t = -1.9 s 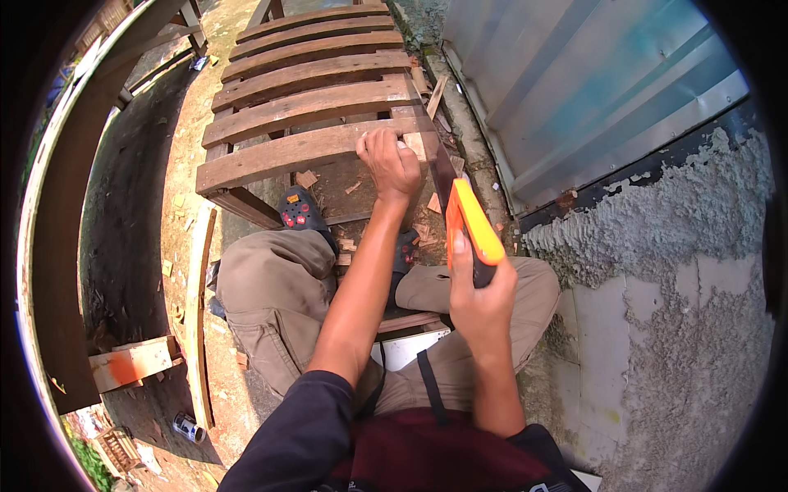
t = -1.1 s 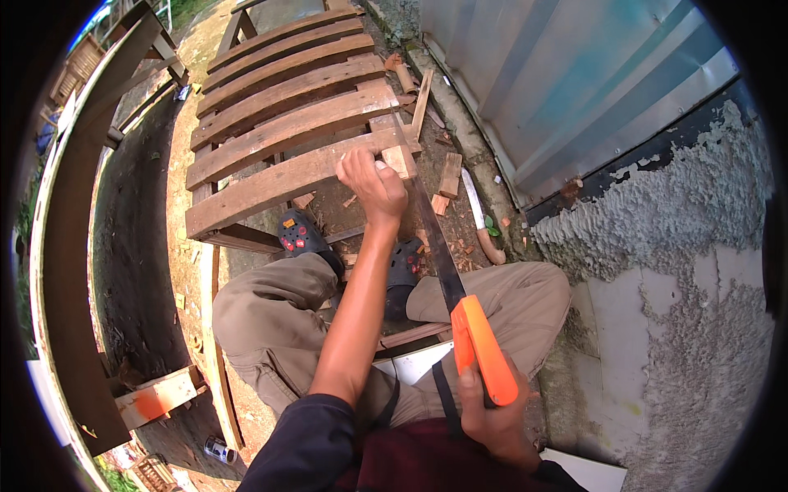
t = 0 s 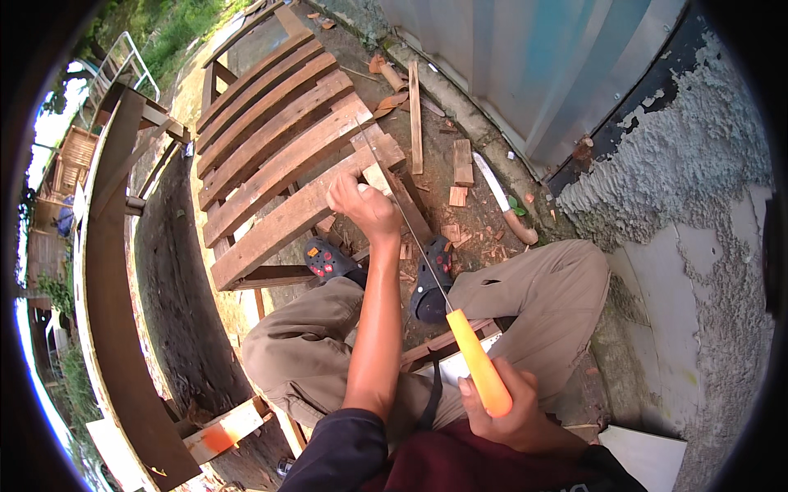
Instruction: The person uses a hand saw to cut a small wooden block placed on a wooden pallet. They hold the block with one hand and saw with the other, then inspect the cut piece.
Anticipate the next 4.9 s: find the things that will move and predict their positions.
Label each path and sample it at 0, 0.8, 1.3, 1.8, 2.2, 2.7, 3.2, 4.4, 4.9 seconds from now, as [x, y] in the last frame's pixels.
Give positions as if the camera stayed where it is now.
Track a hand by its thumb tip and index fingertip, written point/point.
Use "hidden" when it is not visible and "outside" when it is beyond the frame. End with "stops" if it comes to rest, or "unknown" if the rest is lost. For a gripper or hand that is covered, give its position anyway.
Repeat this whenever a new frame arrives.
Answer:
hand saw with orange handle: [431, 271] [386, 158] [388, 174] [423, 219] [434, 260] [417, 244] [385, 214] [425, 252] [404, 189]
right hand: [449, 373]/[462, 358] [409, 222]/[412, 212] [420, 237]/[423, 229] [451, 309]/[454, 296] [461, 365]/[470, 349] [441, 337]/[449, 327] [409, 307]/[421, 293] [442, 332]/[454, 330] [425, 258]/[429, 254]

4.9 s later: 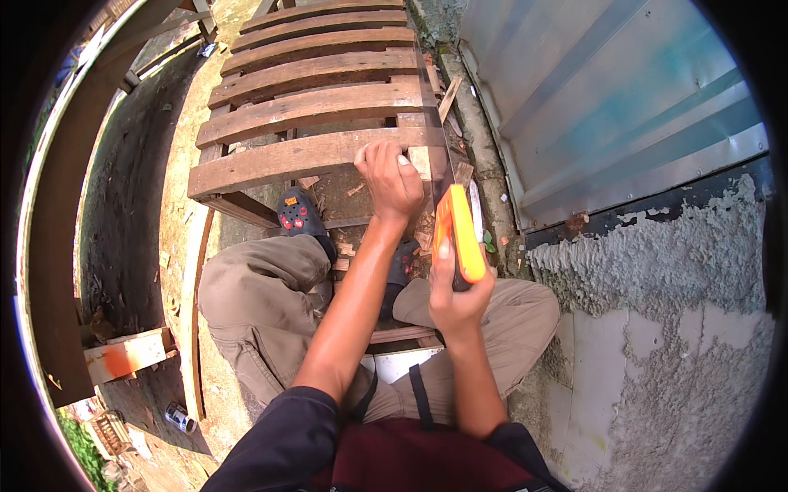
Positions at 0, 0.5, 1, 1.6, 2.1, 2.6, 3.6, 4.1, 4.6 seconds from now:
hand saw with orange handle: [445, 184] [442, 276] [437, 286] [433, 277] [440, 218] [441, 203] [444, 181] [446, 198] [434, 219]
left hand: [411, 165]/[406, 151] [406, 151]/[409, 144] [403, 150]/[408, 147] [403, 155]/[408, 150] [408, 154]/[411, 150] [410, 155]/[413, 148] [412, 156]/[414, 148] [413, 152]/[415, 144] [409, 158]/[412, 149]
right hand: [436, 254]/[438, 252] [422, 386]/[427, 371] [425, 384]/[427, 389] [425, 368]/[425, 366] [427, 314]/[429, 326] [425, 300]/[427, 307] [432, 281]/[432, 292] [430, 293]/[429, 301] [419, 296]/[420, 292]

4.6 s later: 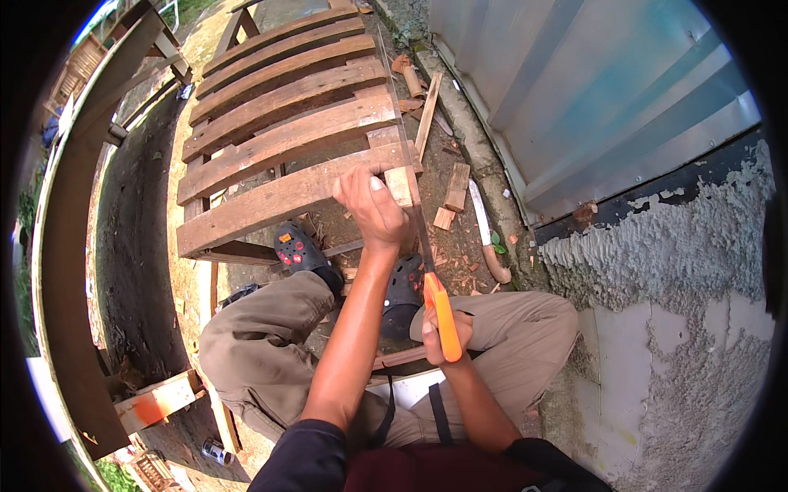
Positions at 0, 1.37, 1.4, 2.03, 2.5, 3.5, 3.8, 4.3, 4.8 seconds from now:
hand saw with orange handle: [424, 240] [435, 307] [436, 311] [520, 290] [466, 215] [432, 250] stops
notched wooden block: [399, 186] [391, 189] [391, 189] [392, 194] [359, 227] [345, 246] [370, 232] [379, 231] [382, 238]
machete with wooden handle: [483, 229] [483, 229] [483, 229] [483, 229] [483, 229] [480, 227] [472, 227] [435, 229] [375, 258]
left hand: [381, 184]/[384, 171] [377, 186]/[376, 172] [378, 185]/[377, 170] [409, 202]/[370, 171] [351, 228]/[330, 207] [283, 226]/[350, 229] [313, 210]/[373, 218] [326, 207]/[378, 209] [334, 207]/[390, 217]
right hand: [420, 323]/[421, 317] [435, 395]/[439, 394] [437, 398]/[442, 397] [476, 308]/[474, 312] [443, 265]/[455, 254] [474, 259]/[492, 247] [471, 243]/[481, 246] [430, 311]/[434, 301] [392, 325]/[404, 309]

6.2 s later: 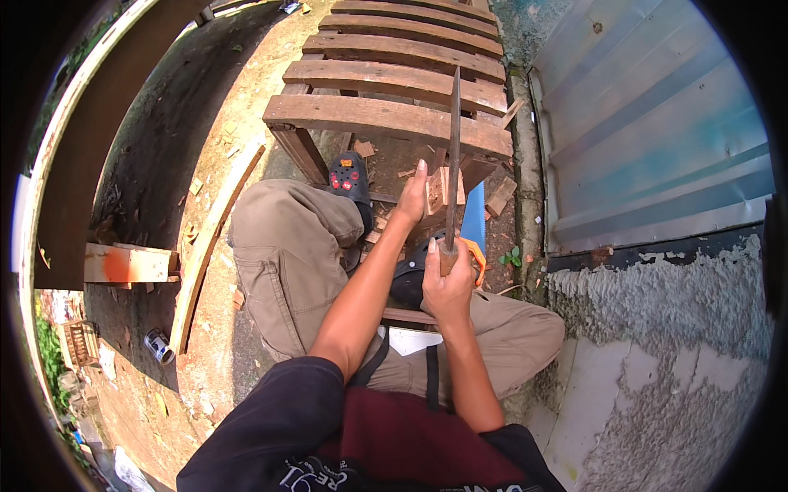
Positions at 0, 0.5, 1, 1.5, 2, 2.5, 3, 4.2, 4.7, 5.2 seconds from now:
notched wooden block: [441, 191] [449, 195] [447, 194] [455, 196] [464, 206] [469, 205] [463, 195] [441, 182] [391, 189] [441, 209]
machete with wooden handle: [453, 178] [464, 184] [461, 188] [472, 177] [490, 187] [500, 185] [476, 185] [529, 212] [468, 190] [518, 161]
left hand: [421, 161]/[450, 185] [423, 171]/[447, 190] [429, 172]/[444, 192] [435, 166]/[456, 192] [444, 171]/[463, 199] [444, 175]/[460, 201] [446, 170]/[459, 198] [421, 164]/[441, 172] [395, 179]/[404, 188] [421, 185]/[438, 205]
right hand: [435, 246]/[446, 240] [438, 249]/[449, 244] [439, 250]/[449, 244] [446, 258]/[456, 254] [454, 265]/[464, 262] [460, 274]/[470, 270] [459, 252]/[463, 254] [478, 267]/[474, 282] [417, 259]/[431, 263] [441, 222]/[467, 224]

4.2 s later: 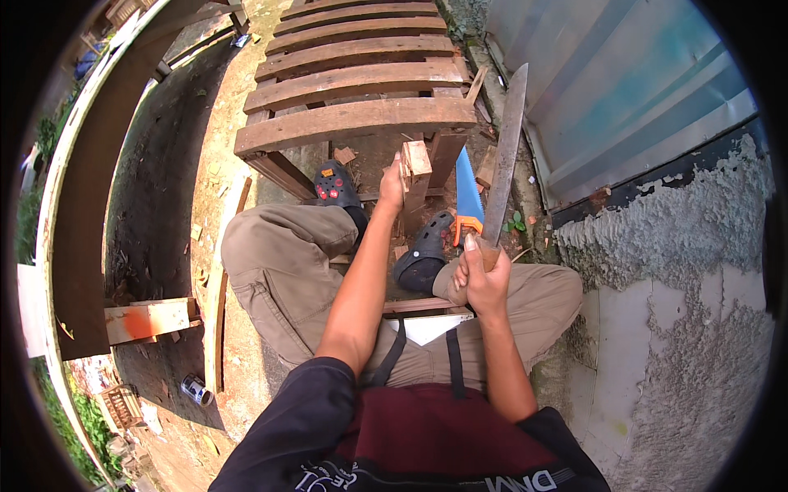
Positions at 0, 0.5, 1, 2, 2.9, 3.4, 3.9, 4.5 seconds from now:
notched wooden block: [416, 166] [369, 186] [420, 193] [424, 183] [415, 207] [387, 218] [382, 206] [378, 221]
machete with wooden handle: [504, 170] [435, 166] [477, 123] [457, 163] [458, 160] [432, 167] [390, 187] [368, 205]
left hand: [392, 154]/[414, 156] [369, 176]/[381, 182] [397, 175]/[420, 189] [391, 172]/[418, 174] [384, 205]/[394, 205] [385, 211]/[387, 198] [364, 193]/[366, 187] [361, 211]/[363, 201]
right hand: [466, 239]/[466, 255] [404, 248]/[419, 247] [417, 205]/[445, 199] [415, 229]/[457, 211] [426, 218]/[457, 196] [410, 229]/[434, 206] [395, 277]/[413, 244] [393, 287]/[406, 253]

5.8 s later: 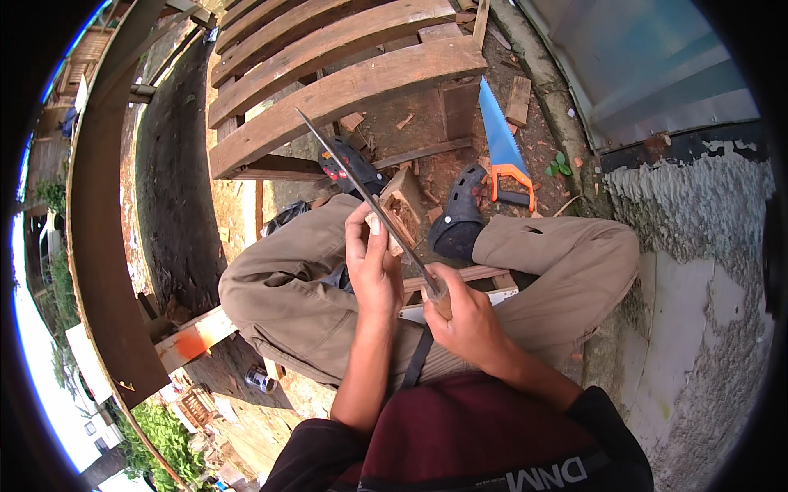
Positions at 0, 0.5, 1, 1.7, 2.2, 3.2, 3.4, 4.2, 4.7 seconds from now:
notched wooden block: [396, 215] [403, 221] [405, 216] [417, 192] [428, 189] [470, 172] [444, 165] [457, 150] [433, 155]
machete with wooden handle: [376, 207] [392, 206] [410, 199] [418, 158] [428, 161] [495, 116] [457, 134] [472, 124] [451, 122]
left hand: [374, 222]/[372, 202] [386, 222]/[384, 202] [405, 242]/[385, 195] [429, 219]/[389, 172] [441, 216]/[393, 171] [461, 207]/[431, 149] [451, 201]/[398, 148] [466, 183]/[435, 138] [454, 186]/[405, 135]
right hand: [427, 308]/[433, 266] [437, 307]/[445, 271] [441, 291]/[449, 261] [466, 285]/[472, 253] [464, 256]/[469, 240] [494, 278]/[502, 251] [479, 238]/[485, 214] [491, 226]/[495, 210] [476, 250]/[484, 230]

